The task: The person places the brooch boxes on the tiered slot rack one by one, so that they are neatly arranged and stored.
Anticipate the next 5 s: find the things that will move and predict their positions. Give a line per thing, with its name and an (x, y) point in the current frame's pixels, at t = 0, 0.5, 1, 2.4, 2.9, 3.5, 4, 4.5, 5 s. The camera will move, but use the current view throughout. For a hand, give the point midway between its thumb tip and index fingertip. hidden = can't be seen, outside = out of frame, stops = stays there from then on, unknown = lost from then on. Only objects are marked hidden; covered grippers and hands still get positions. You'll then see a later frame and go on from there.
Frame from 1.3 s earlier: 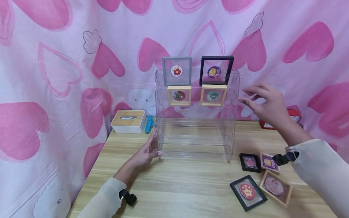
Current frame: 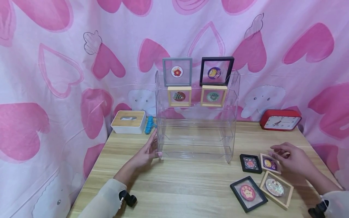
small white box with purple brooch: (270, 164) (271, 164) (270, 164) (273, 148) (264, 135) (234, 122) (203, 112) (184, 116) (181, 117)
right hand: (273, 153) (276, 161) (275, 160) (283, 144) (273, 131) (242, 118) (209, 110) (188, 115) (183, 115)

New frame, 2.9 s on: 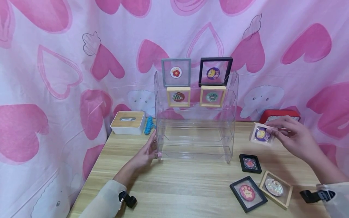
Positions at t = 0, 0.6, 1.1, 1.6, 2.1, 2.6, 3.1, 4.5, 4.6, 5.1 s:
small white box with purple brooch: (263, 134) (233, 122) (202, 112) (183, 117) (180, 118) stops
right hand: (272, 131) (241, 118) (208, 110) (187, 115) (182, 116) (181, 116) (190, 114) (246, 141) (248, 145) (254, 158)

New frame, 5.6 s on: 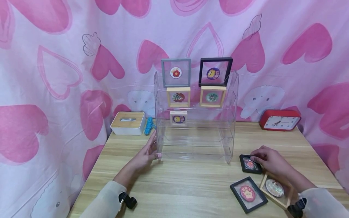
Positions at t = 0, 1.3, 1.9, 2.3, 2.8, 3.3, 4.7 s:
small black box with red flower brooch: (250, 164) (254, 159) (253, 141) (238, 134) (219, 118) (211, 115) (209, 118)
right hand: (254, 159) (258, 153) (260, 137) (247, 131) (230, 114) (218, 111) (216, 115)

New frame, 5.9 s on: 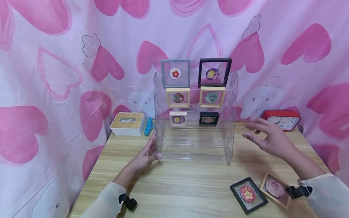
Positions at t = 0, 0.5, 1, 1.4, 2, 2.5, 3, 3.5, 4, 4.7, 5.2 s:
large black box with pink star brooch: (248, 195) (248, 195) (248, 195) (248, 195) (248, 193) (244, 186) (235, 168) (213, 143) (192, 132) (180, 135) (178, 135)
right hand: (246, 134) (243, 160) (245, 180) (245, 183) (245, 181) (246, 174) (241, 159) (221, 138) (199, 129) (185, 134) (184, 132)

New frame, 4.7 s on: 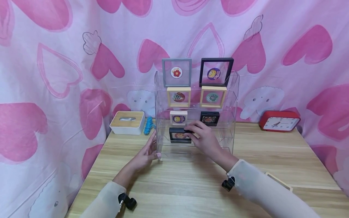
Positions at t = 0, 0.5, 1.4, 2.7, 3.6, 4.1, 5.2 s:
right hand: (185, 133) (185, 131) (185, 132) (184, 131) (196, 135) (226, 139) (262, 172)

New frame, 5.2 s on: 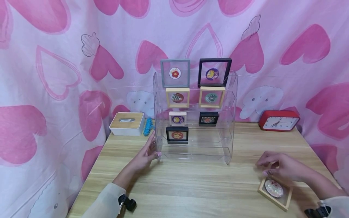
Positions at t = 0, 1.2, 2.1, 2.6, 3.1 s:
large beige box with shiny white brooch: (275, 190) (274, 189) (246, 158) (221, 135) (208, 133)
right hand: (262, 172) (268, 177) (254, 151) (233, 132) (219, 130)

